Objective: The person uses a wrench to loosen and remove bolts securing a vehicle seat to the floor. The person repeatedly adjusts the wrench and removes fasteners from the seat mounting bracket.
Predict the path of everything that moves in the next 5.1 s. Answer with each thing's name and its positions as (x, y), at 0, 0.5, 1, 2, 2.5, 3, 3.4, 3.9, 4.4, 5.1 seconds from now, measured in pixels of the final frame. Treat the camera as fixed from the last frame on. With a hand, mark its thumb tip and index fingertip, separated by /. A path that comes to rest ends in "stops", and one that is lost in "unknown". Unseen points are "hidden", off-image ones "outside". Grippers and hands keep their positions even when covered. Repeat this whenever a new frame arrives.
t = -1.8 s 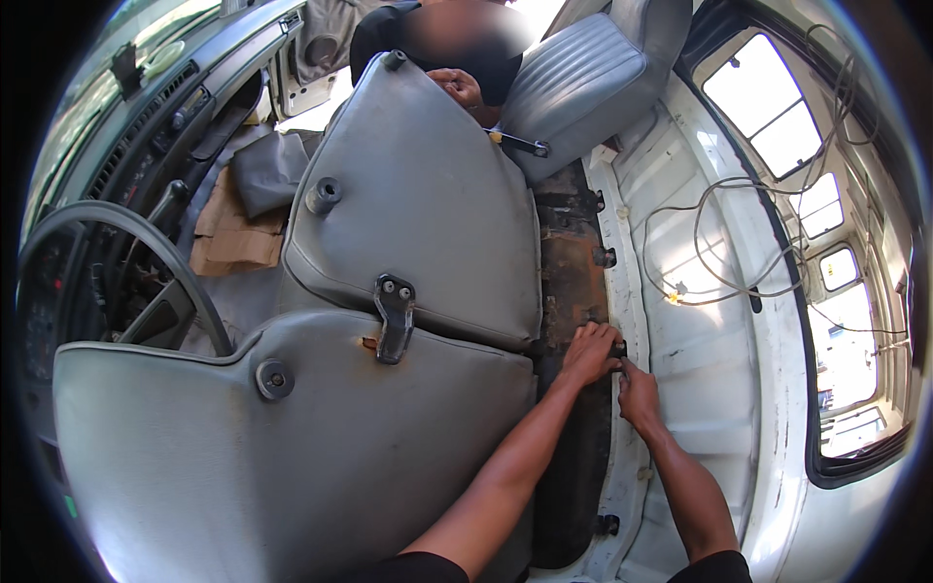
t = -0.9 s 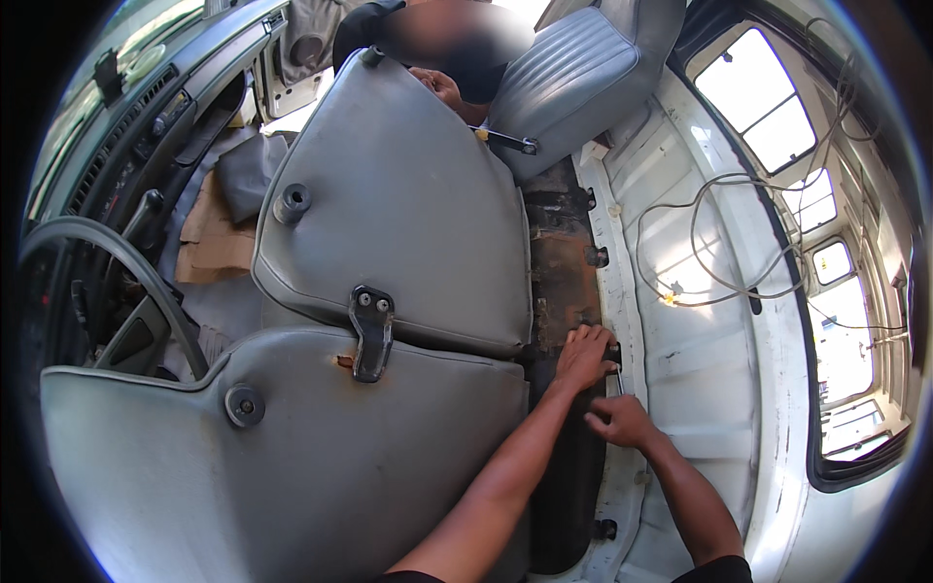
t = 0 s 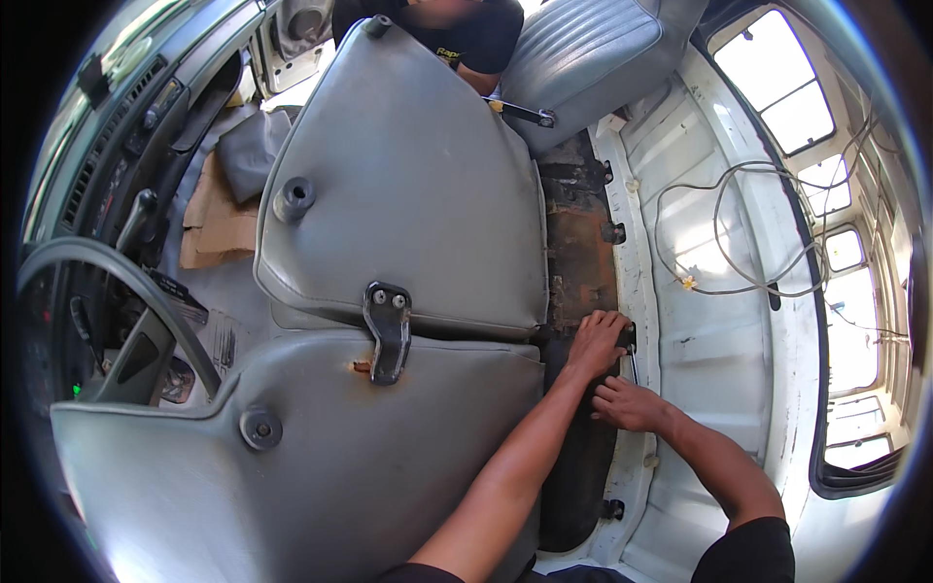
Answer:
silver combination wrench: (636, 373) (624, 376) (624, 366) (649, 325) (644, 323) (641, 324) (643, 317) (640, 324) (641, 335) (641, 319)
left hand: (622, 350)/(625, 322) (621, 355)/(627, 335) (621, 345)/(623, 337) (625, 348)/(624, 341) (624, 351)/(621, 345) (624, 351)/(621, 346) (624, 350)/(621, 346) (626, 353)/(620, 346) (627, 352)/(622, 346) (624, 338)/(623, 331)
right hand: (593, 419)/(600, 407) (583, 419)/(588, 408) (618, 388)/(625, 378) (655, 310)/(658, 302) (664, 267)/(658, 292) (651, 266)/(654, 293) (647, 265)/(656, 291) (651, 274)/(653, 297) (664, 287)/(661, 312) (669, 273)/(660, 292)

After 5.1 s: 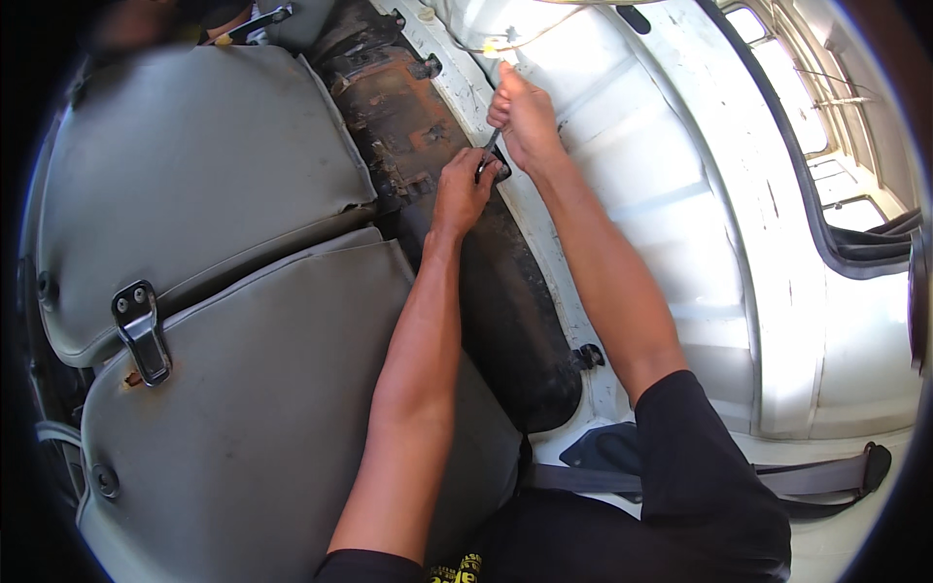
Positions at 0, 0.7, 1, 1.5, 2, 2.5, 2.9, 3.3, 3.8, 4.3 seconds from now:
silver combination wrench: (496, 136) (528, 179) (510, 176) (519, 172) (513, 177) (505, 177) stops
left hand: (496, 167)/(491, 160) (492, 158)/(482, 152) (486, 160)/(477, 152) (493, 151)/(484, 149) (484, 149)/(477, 147) (485, 156)/(475, 154) stops
right hand: (501, 71)/(502, 96) (523, 180)/(536, 184) (513, 181)/(525, 181) (522, 180)/(533, 180) (515, 175)/(523, 176) (509, 187)/(519, 185) stops

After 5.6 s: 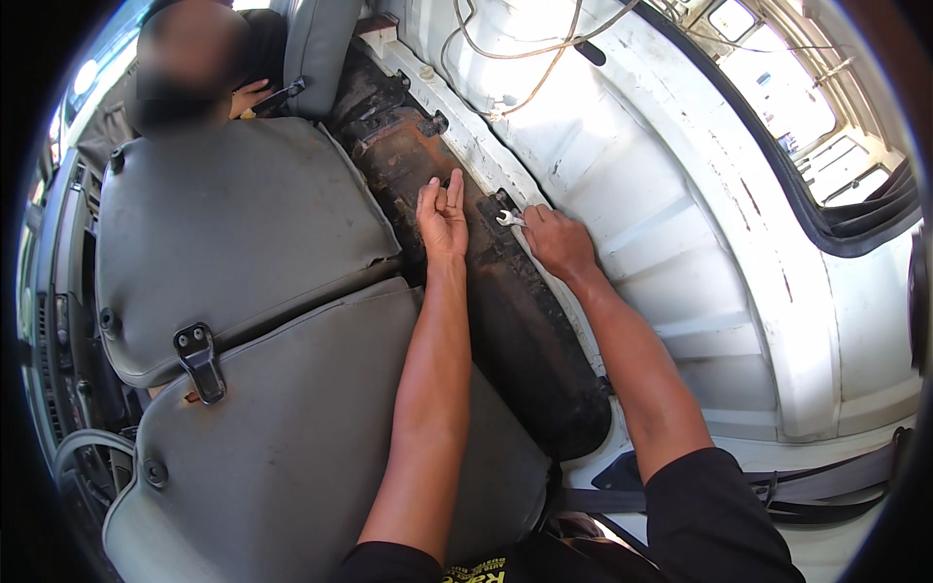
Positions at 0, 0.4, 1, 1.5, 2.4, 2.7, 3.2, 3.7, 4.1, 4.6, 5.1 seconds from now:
left hand: (430, 178)/(430, 197) (433, 180)/(437, 159) (396, 184)/(445, 156) (437, 177)/(434, 199) (454, 187)/(444, 150) (497, 197)/(495, 190) (501, 199)/(493, 191) (495, 204)/(488, 192) stops

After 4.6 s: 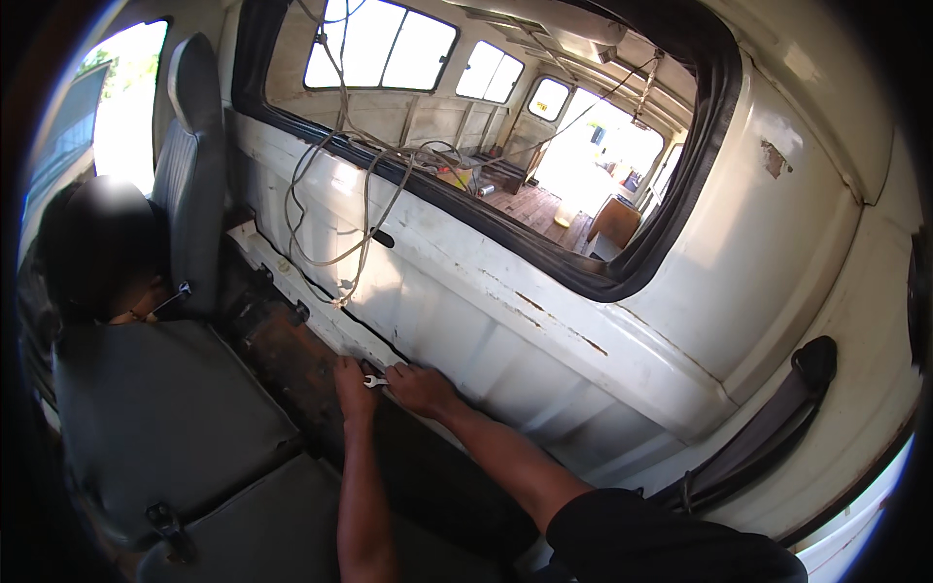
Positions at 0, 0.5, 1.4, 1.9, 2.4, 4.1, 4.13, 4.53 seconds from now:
silver combination wrench: (382, 382) (384, 380) (386, 379) (386, 381) (391, 377) (364, 347) (365, 349) (355, 343)
right hand: (391, 385)/(396, 376) (391, 386)/(395, 376) (392, 385)/(398, 376) (394, 384)/(399, 376) (395, 383)/(402, 375) (336, 305)/(346, 330) (336, 306)/(345, 332) (316, 305)/(330, 323)

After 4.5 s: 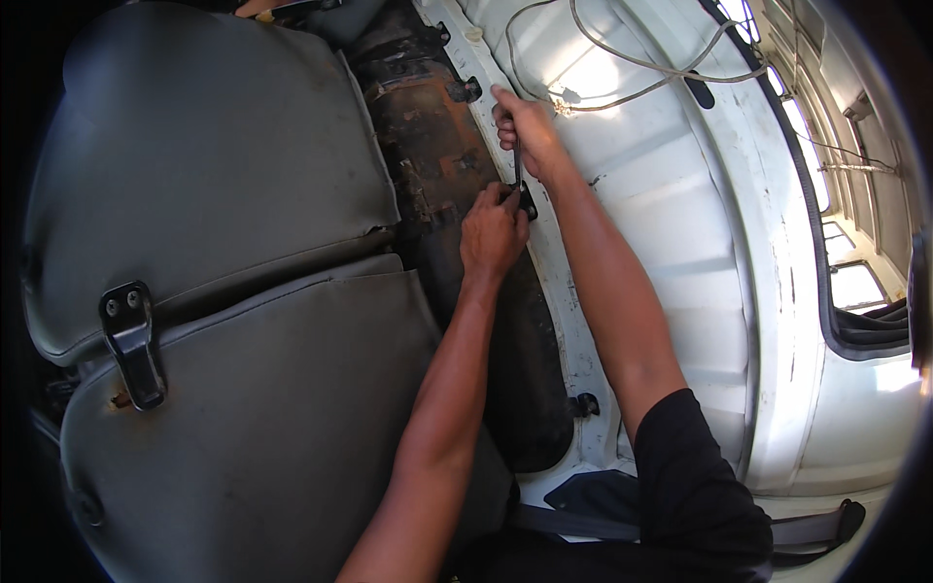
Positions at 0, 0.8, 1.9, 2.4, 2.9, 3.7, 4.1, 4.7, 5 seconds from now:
silver combination wrench: (518, 156) (547, 212) (532, 170) (532, 222) (537, 174) (522, 153) (537, 211) (536, 177) (535, 183)
right hand: (497, 90)/(503, 117) (553, 213)/(558, 230) (539, 155)/(538, 146) (533, 236)/(542, 240) (551, 163)/(552, 157) (502, 144)/(510, 131) (539, 218)/(548, 223) (540, 161)/(546, 159) (529, 160)/(529, 153)

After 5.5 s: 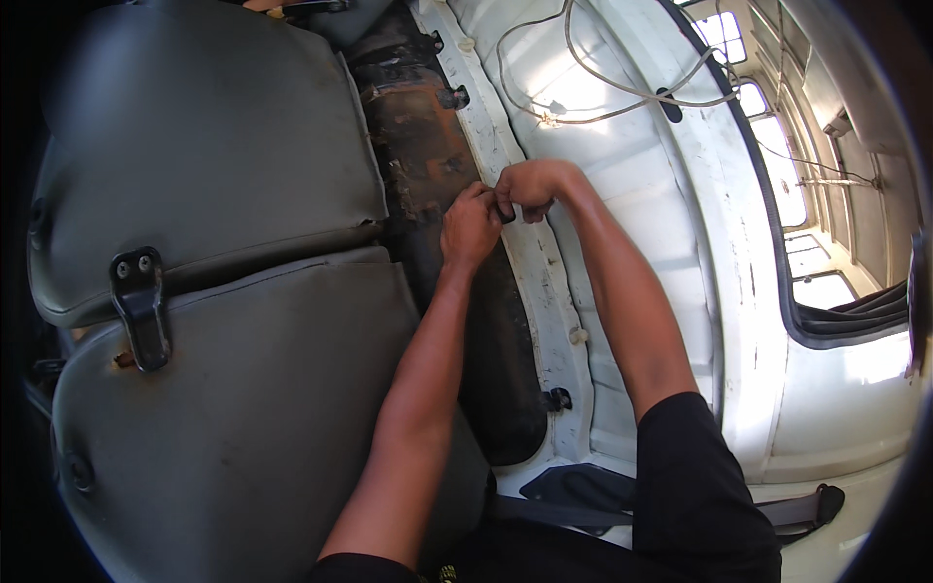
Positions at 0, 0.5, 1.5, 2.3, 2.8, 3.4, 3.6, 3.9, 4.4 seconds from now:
silver combination wrench: (507, 201) (508, 209) (534, 190) (524, 193) (531, 188) (498, 167) (506, 168) (495, 159) (496, 169)
right hand: (521, 208)/(512, 216) (506, 221)/(501, 217) (519, 188)/(517, 193) (528, 191)/(541, 191) (582, 155)/(564, 191) (475, 96)/(475, 114) (474, 97)/(475, 115) (465, 103)/(469, 119) (471, 103)/(483, 117)

